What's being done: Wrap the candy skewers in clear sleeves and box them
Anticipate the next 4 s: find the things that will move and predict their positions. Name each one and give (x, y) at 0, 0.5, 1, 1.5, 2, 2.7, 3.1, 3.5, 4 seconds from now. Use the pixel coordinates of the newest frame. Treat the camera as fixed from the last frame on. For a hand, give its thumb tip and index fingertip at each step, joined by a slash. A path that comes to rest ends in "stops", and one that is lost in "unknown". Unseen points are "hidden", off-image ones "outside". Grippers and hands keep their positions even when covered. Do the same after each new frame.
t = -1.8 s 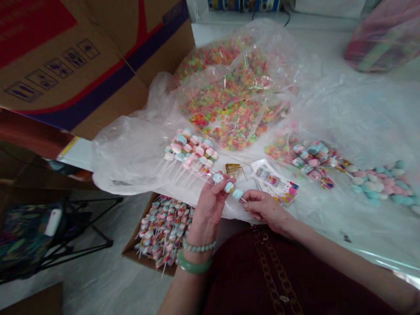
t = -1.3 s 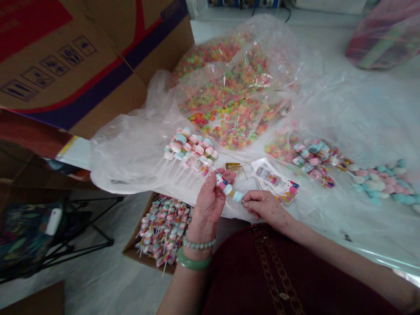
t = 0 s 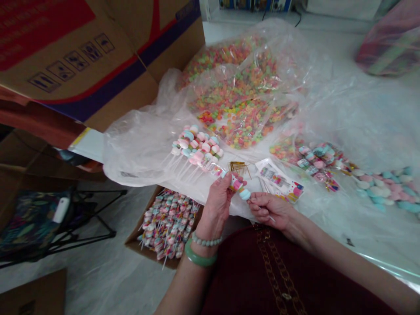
blue and white marshmallow skewer: (236, 186) (232, 183) (224, 181) (218, 184) (218, 182) (217, 182) stops
clear printed candy sleeve: (221, 175) (221, 174) (215, 175) (213, 180) stops
left hand: (231, 172)/(237, 177) (231, 172)/(237, 177) (222, 174)/(227, 176) (211, 170)/(217, 172) (217, 170)/(222, 175) (211, 169)/(218, 170) (207, 169)/(216, 170) (203, 170)/(207, 168) (208, 168)/(212, 169)
right hand: (252, 204)/(254, 202) (252, 198)/(253, 202) (244, 199)/(243, 203) (240, 199)/(241, 205) (245, 198)/(242, 203) (237, 204)/(238, 205) (232, 201)/(236, 205) (236, 202)/(238, 205) (239, 202)/(236, 208)

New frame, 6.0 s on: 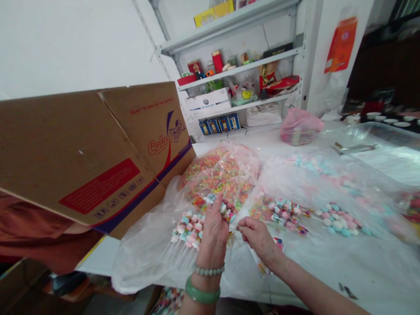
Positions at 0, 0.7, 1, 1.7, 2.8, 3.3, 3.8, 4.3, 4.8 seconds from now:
blue and white marshmallow skewer: (222, 209) (221, 209) (222, 206) (226, 207) (221, 234) (216, 235) (211, 240) (219, 242) (218, 246)
clear printed candy sleeve: (217, 204) (216, 205) (218, 203) (224, 205) (219, 234) (215, 235) (211, 240) (219, 242) (218, 244)
left hand: (220, 194)/(221, 198) (219, 195)/(219, 199) (221, 194)/(224, 199) (224, 201)/(226, 203) (231, 230)/(230, 238) (236, 238)/(238, 234) (226, 239)/(232, 238) (228, 248)/(232, 247) (223, 254)/(228, 262)
right hand: (238, 229)/(239, 234) (241, 227)/(239, 231) (235, 227)/(237, 229) (236, 224)/(238, 227) (243, 246)/(232, 230) (239, 243)/(231, 241) (231, 255)/(226, 253) (229, 255)/(230, 264) (239, 220)/(238, 221)

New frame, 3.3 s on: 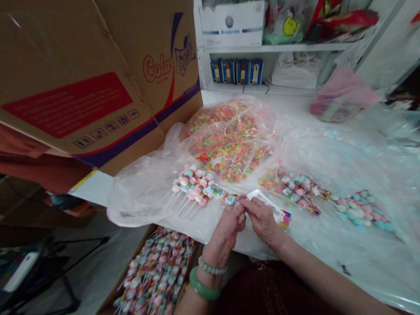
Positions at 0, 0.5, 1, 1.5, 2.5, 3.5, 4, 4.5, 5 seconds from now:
blue and white marshmallow skewer: (222, 196) (216, 200) (225, 203) (221, 206) (231, 203) (241, 204) (253, 251) (259, 224) (264, 202)
clear printed candy sleeve: (221, 195) (216, 200) (224, 203) (221, 204) (231, 201) (242, 202) (254, 251) (260, 224) (265, 202)
gold twist tie: hidden hidden hidden hidden (232, 219) (238, 219) (238, 248) (244, 223) (248, 203)
left hand: (247, 204)/(247, 200) (233, 202)/(239, 202) (236, 211)/(239, 211) (227, 215)/(230, 222) (230, 213)/(231, 225) (238, 214)/(239, 227) (244, 250)/(236, 263) (238, 212)/(242, 217) (236, 198)/(240, 201)
right hand: (248, 209)/(238, 205) (237, 218)/(231, 215) (234, 217)/(234, 224) (245, 185)/(244, 186) (234, 221)/(224, 213) (240, 222)/(244, 222) (242, 258)/(243, 256) (248, 210)/(246, 221) (250, 202)/(251, 208)

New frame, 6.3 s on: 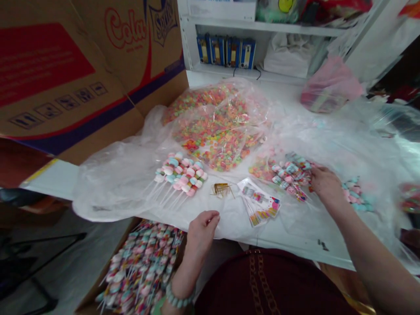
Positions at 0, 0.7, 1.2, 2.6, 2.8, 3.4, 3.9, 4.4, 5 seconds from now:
clear printed candy sleeve: (258, 197) (259, 193) (212, 209) (189, 207) (180, 192) (190, 179) (187, 180) (183, 189) (177, 188)
pink marshmallow skewer: hidden hidden hidden (202, 183) (216, 192) (222, 192) (221, 195) (218, 196) (215, 198)
left hand: (217, 215)/(219, 214) (237, 224)/(241, 225) (223, 215)/(230, 212) (186, 204)/(187, 206) (176, 198)/(176, 196) (184, 187)/(186, 184) (180, 186)/(181, 184) (181, 193)/(181, 191) (176, 195)/(176, 193)

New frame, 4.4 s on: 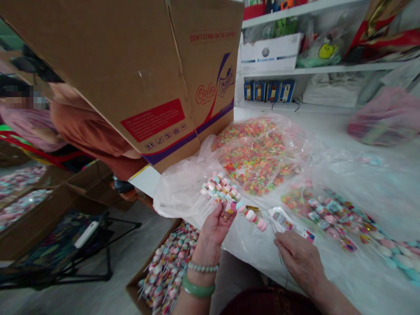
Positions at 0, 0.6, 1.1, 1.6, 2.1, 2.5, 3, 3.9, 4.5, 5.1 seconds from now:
clear printed candy sleeve: (224, 201) (220, 200) (222, 202) (223, 203) (228, 208) (229, 205) (229, 206) (236, 196) (236, 199) (229, 197)
pink marshmallow skewer: (251, 215) (248, 216) (248, 218) (247, 219) (247, 222) (245, 221) (242, 222) (250, 214) (251, 215) (247, 217)
left hand: (221, 205)/(222, 203) (217, 205)/(217, 204) (219, 206)/(221, 206) (225, 204)/(225, 204) (233, 207)/(234, 205) (234, 206)/(236, 206) (235, 208)/(237, 211) (244, 204)/(242, 201) (242, 200)/(247, 207) (240, 200)/(239, 198)
right hand: (279, 241)/(275, 242) (274, 243)/(271, 243) (275, 242)/(271, 244) (274, 244)/(270, 244) (272, 243)/(269, 246) (266, 244)/(266, 250) (262, 246)/(261, 251) (263, 236)/(264, 238) (263, 234)/(262, 238) (260, 237)/(259, 237)

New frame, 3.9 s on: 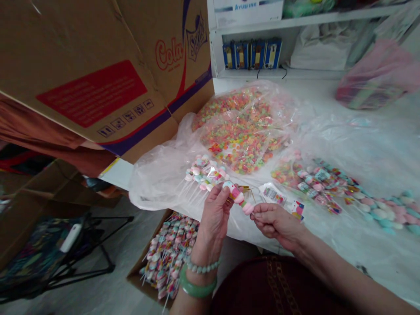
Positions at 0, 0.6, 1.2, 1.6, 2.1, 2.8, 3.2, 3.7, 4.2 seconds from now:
left hand: (230, 187)/(228, 185) (227, 184)/(234, 190) (225, 184)/(225, 181) (227, 186)/(231, 187) (225, 187)/(225, 187) (223, 184)/(223, 185) (225, 185)/(225, 186) (226, 183)/(226, 186) (223, 180)/(226, 180)
right hand: (253, 217)/(254, 219) (253, 214)/(253, 218) (250, 219)/(249, 218) (253, 220)/(252, 219) (250, 216)/(249, 219) (250, 213)/(251, 217) (250, 210)/(251, 214) (250, 207)/(249, 214) (251, 208)/(252, 210)

